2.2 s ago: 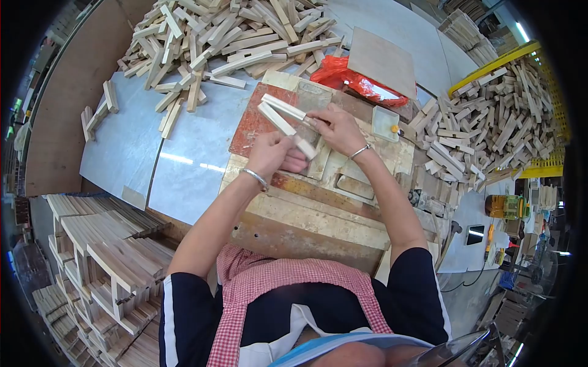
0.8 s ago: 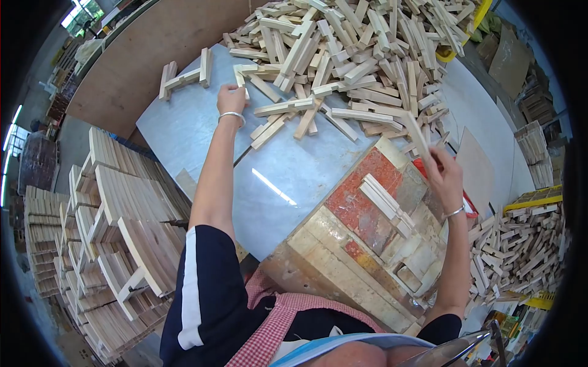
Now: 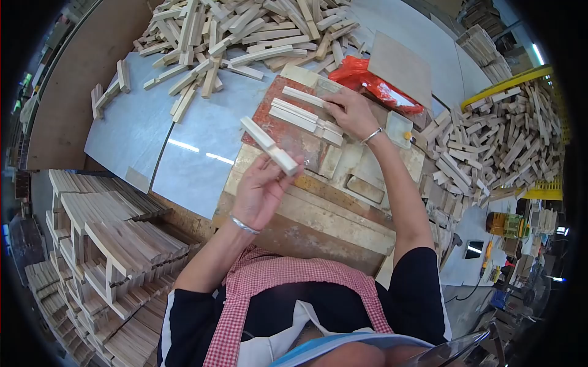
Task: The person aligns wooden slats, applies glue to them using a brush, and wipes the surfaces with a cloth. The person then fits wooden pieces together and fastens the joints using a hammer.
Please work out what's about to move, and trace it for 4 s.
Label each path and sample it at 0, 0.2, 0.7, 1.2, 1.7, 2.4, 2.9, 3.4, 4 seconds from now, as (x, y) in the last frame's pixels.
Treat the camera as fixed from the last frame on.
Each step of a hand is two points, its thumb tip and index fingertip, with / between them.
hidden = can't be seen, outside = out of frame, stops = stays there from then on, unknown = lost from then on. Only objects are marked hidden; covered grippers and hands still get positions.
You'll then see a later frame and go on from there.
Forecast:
notched pale wooden slat: (269, 145) (289, 145) (298, 138) stops
notched pale wooden slat: (314, 100) (313, 104) (308, 112) stops
notched pale wooden slat: hidden hidden hidden (183, 65) (175, 69) (293, 152) stops
notched pale wooden slat: hidden hidden hidden (252, 54) (242, 68) (324, 105) (315, 108) (309, 111) (309, 111)
notched tan wooden slat: (210, 78) (210, 78) (210, 78) (210, 78) (210, 78) (210, 78) (210, 78) (212, 73) (194, 90)
notched pale wooden slat: (244, 71) (244, 71) (244, 71) (244, 71) (244, 71) (244, 71) (244, 71) (243, 69) (272, 51)
left hand: (277, 161)/(283, 145) (301, 151)/(312, 152) (317, 139)/(326, 164) (192, 72)/(190, 66) (170, 76)/(179, 68) (279, 155)/(285, 146) (286, 149)/(287, 145) (206, 82)/(196, 78) (187, 103)/(203, 93)
right hand: (327, 106)/(325, 98) (327, 108)/(322, 101) (323, 114)/(317, 109) (271, 62)/(262, 55) (248, 63)/(245, 60) (355, 120)/(354, 110) (358, 118)/(346, 111) (249, 62)/(249, 59) (268, 42)/(274, 19)

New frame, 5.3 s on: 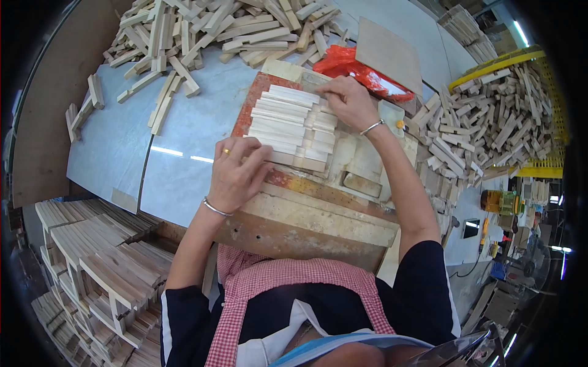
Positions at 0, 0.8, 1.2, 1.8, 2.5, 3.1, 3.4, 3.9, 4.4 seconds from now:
notched pale wooden slat: (303, 96) (301, 94) (301, 94) (301, 94) (301, 94) (301, 94) (301, 94) (301, 94) (301, 84)
notched pale wooden slat: (161, 100) (164, 101) (148, 115) (246, 174) (276, 166) (282, 161) stops
notched pale wooden slat: hidden (240, 41) (308, 44) (304, 79) (306, 80) (308, 76) (306, 74) stops
left hand: (261, 161)/(264, 149) (162, 109)/(156, 111) (146, 125)/(152, 121) (257, 171)/(260, 172) (296, 159)/(294, 177) (292, 152)/(302, 173) (291, 157)/(303, 175) (254, 126)/(266, 129) (268, 64)/(266, 60)
right hand: (328, 93)/(321, 89) (234, 45)/(221, 39) (338, 52)/(339, 51) (334, 90)/(334, 87) (334, 91)/(324, 87) (335, 88)/(329, 85) (332, 85)/(325, 80) (348, 82)/(344, 72) (346, 82)/(340, 71)

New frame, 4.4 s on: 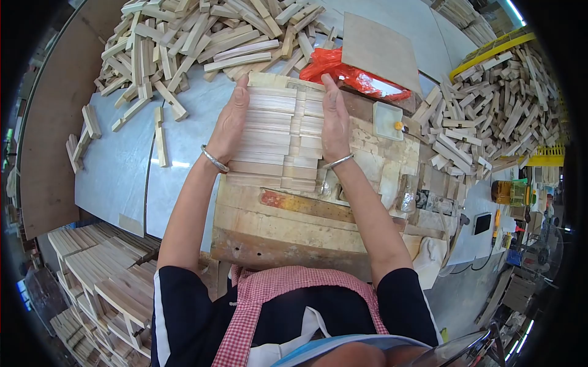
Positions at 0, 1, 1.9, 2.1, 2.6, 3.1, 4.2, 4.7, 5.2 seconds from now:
notched pale wooden slat: (280, 146) (276, 153) (278, 145) (279, 146) (279, 144) (275, 157) stops
notched pale wooden slat: (281, 135) (277, 142) (280, 134) (281, 135) (280, 133) (277, 146) stops
right hand: (330, 92)/(325, 77) (301, 190)/(325, 156) (302, 152)/(339, 115) unknown

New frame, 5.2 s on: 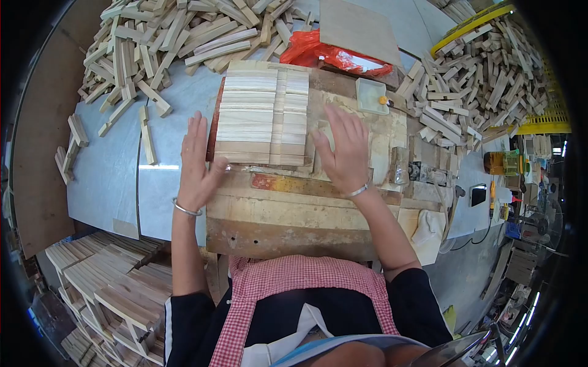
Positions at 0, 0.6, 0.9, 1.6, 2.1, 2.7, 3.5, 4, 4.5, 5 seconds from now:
small wooden-handled glue brush: (398, 106) (398, 106) (398, 106) (398, 106) (398, 106) hidden hidden (397, 105) (400, 96) (394, 57)
left hand: (231, 157)/(203, 116) (233, 117)/(216, 89) (232, 116)/(218, 87) (229, 90)/(219, 73) (235, 104)/(217, 76) (248, 111)/(243, 83) (262, 98)/(258, 75) stops

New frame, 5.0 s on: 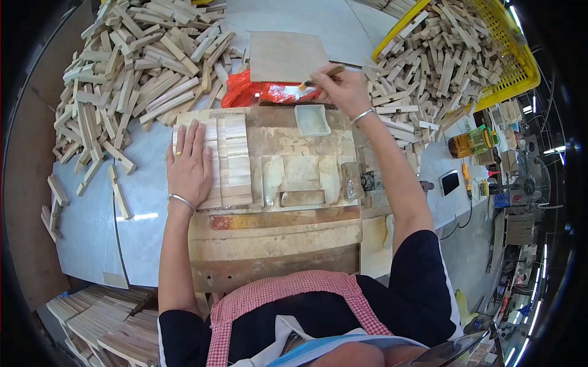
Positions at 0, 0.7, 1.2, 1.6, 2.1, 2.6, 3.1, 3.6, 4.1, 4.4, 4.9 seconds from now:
small wooden-handled glue brush: (322, 77) (316, 70) (316, 74) (315, 78) (224, 96) (219, 141) (217, 124) (207, 157) (207, 107) (208, 140) (214, 219)
right hand: (314, 75)/(316, 78) (305, 67)/(307, 80) (307, 68)/(303, 79) (315, 69)/(306, 78) (220, 96)/(224, 104) (217, 150)/(228, 146) (215, 122)/(220, 121) (208, 154)/(218, 152) (208, 104)/(226, 121) (207, 140)/(217, 138) (221, 217)/(225, 214)

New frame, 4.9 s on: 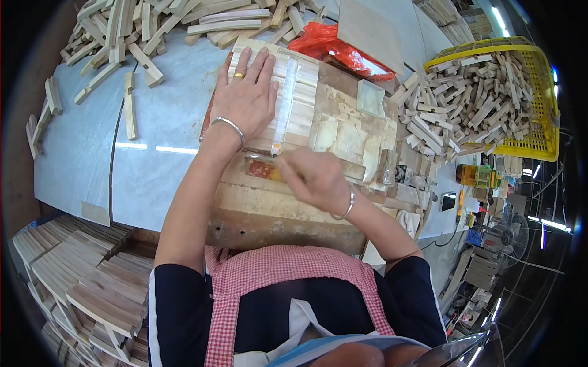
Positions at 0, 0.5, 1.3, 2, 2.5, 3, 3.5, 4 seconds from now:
small wooden-handled glue brush: (290, 163) (314, 29) (310, 26) (293, 160) (311, 132) (319, 77) (335, 69) (295, 54)
right hand: (279, 163)/(283, 162) (309, 23)/(312, 41) (305, 22)/(310, 40) (288, 159)/(289, 153) (303, 140)/(299, 144) (309, 77)/(307, 79) (323, 62)/(323, 72) (282, 51)/(292, 60)

